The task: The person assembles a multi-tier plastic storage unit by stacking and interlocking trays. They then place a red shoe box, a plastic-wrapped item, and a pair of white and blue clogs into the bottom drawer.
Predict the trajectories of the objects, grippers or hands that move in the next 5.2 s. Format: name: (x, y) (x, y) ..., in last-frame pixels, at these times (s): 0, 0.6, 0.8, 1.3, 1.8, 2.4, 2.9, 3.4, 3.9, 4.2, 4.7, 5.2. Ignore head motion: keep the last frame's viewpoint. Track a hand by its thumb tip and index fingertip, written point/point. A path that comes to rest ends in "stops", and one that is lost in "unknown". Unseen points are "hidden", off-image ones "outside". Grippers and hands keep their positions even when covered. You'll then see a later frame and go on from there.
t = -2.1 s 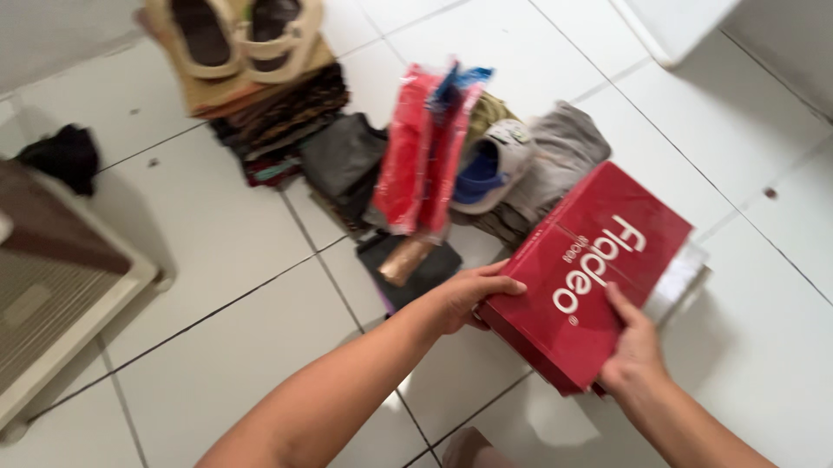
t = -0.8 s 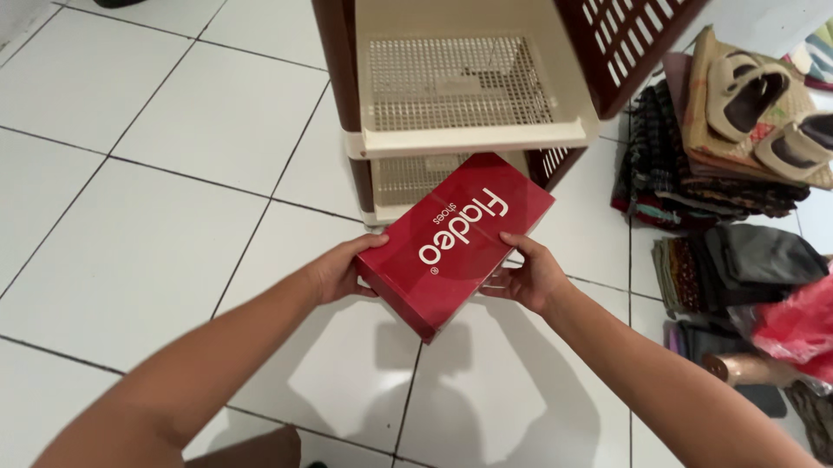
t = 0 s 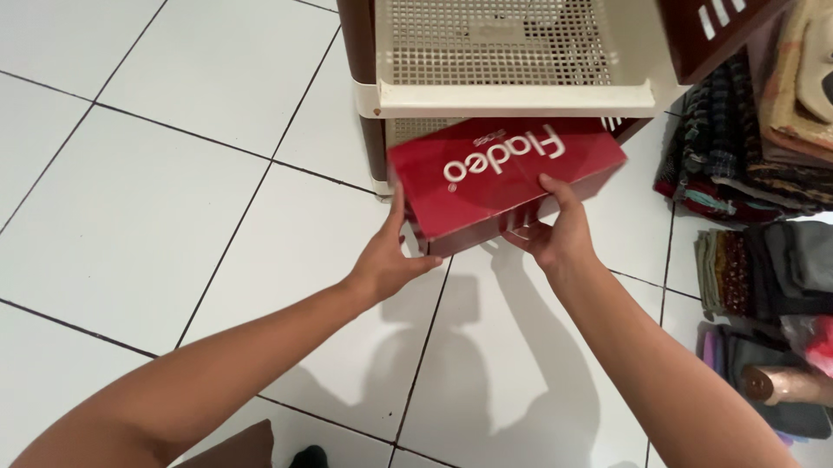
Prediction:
red shoe box: (501, 179) (430, 133) (411, 120) (413, 111) hidden hidden (419, 139) stops
red plastic-wrapped package: (823, 346) (823, 346) (823, 346) (823, 346) (823, 346) (823, 346) (823, 346) (823, 346) outside outside (498, 265) (417, 277)
left hand: (440, 261)/(394, 178) (399, 212)/(412, 180) (381, 165)/(392, 147) (377, 145)/(375, 112) (377, 148)/(378, 124) (411, 163)/(415, 141) (458, 204)/(481, 171) (695, 376)/(749, 364) (733, 456)/(800, 411) (757, 403)/outside (435, 271)/(455, 270) (369, 295)/(365, 295)
right hand: (544, 175)/(538, 179) (454, 99)/(481, 141) (442, 86)/(445, 104) (441, 149)/(460, 128) (427, 152)/(464, 126) (450, 203)/(467, 171) (730, 343)/(766, 322) (832, 399)/outside outside (786, 401)/outside (468, 303)/(476, 282) (443, 322)/(438, 302)

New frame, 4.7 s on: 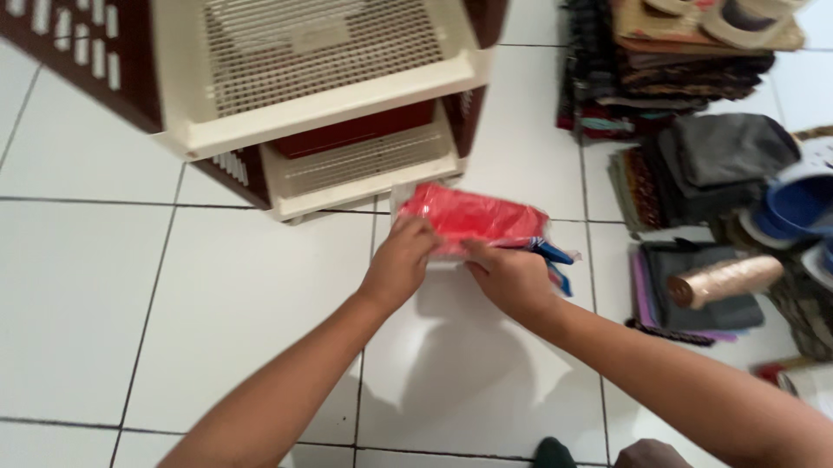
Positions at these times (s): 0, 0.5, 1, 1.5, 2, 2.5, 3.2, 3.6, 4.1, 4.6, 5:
red plastic-wrapped package: (476, 224) (435, 264) (428, 256) (436, 250) (432, 251) (367, 168) (359, 152) (366, 164) (354, 163) (366, 179) (380, 142)
left hand: (423, 252)/(441, 242) (376, 302)/(373, 303) (400, 283)/(414, 260) (410, 279)/(416, 244) (369, 278)/(388, 242) (294, 191)/(283, 166) (310, 176)/(311, 148) (307, 181)/(307, 168) (333, 184)/(328, 162) (330, 199)/(332, 180) (395, 173)/(393, 154)
right hand: (468, 264)/(465, 242) (455, 289)/(441, 274) (447, 257)/(453, 237) (470, 252)/(455, 231) (488, 259)/(465, 226) (425, 168)/(423, 151) (396, 142)/(399, 133) (408, 161)/(407, 151) (392, 146)/(392, 125) (390, 172)/(391, 147) (497, 240)/(498, 207)

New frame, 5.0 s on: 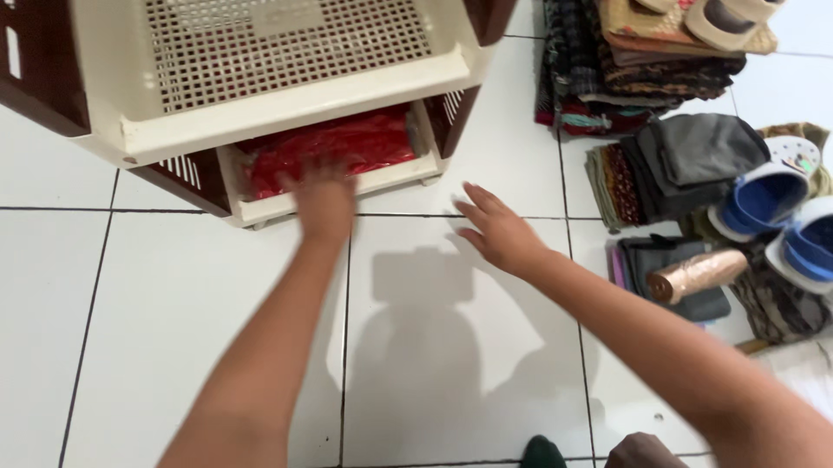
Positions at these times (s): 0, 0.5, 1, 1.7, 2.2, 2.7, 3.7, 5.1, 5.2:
tan plastic-wrapped roll: (698, 276) (714, 289) (698, 277) (369, 190) (312, 155) (311, 158) (286, 155) stops
white and blue clog: (767, 190) (767, 190) (767, 190) (767, 190) (767, 190) (767, 190) (767, 190) outside outside
white and blue clog: (806, 247) (806, 247) (806, 247) (806, 247) (806, 247) (806, 247) (806, 247) outside outside
left hand: (350, 178)/(345, 159) (614, 281)/(628, 270) (629, 295)/(643, 251) (352, 215)/(349, 172) (303, 174)/(306, 143) (323, 180)/(307, 149) (684, 248)/(713, 227) (832, 223)/(817, 191) outside/(832, 167)
right hand: (462, 234)/(458, 202) (720, 311)/(698, 273) (677, 299)/(669, 265) (407, 199)/(391, 167) (339, 159)/(315, 142) (315, 162)/(310, 131) (749, 283)/(781, 243) outside outside

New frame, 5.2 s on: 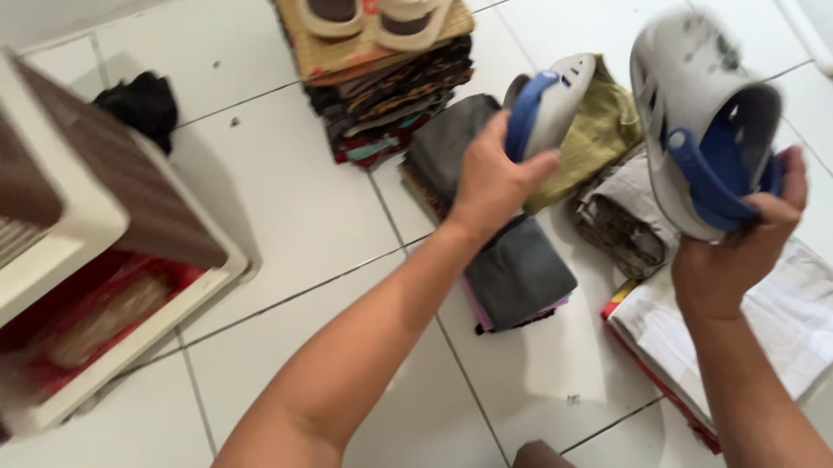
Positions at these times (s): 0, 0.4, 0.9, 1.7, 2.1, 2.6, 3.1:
white and blue clog: (548, 109) (322, 212) (212, 338) (190, 274) (174, 286) hidden hidden
white and blue clog: (709, 126) (293, 251) outside (4, 328) outside outside hidden
left hand: (556, 151)/(531, 125) (152, 233)/(217, 206) outside/(53, 353) outside (69, 348)/(17, 356) outside (5, 302)/outside
right hand: (693, 194)/(741, 202) (414, 300)/(456, 285) (174, 450)/(146, 404) (85, 349)/(102, 305) (75, 349)/(87, 303) (4, 312)/(39, 271) (7, 291)/(15, 266)

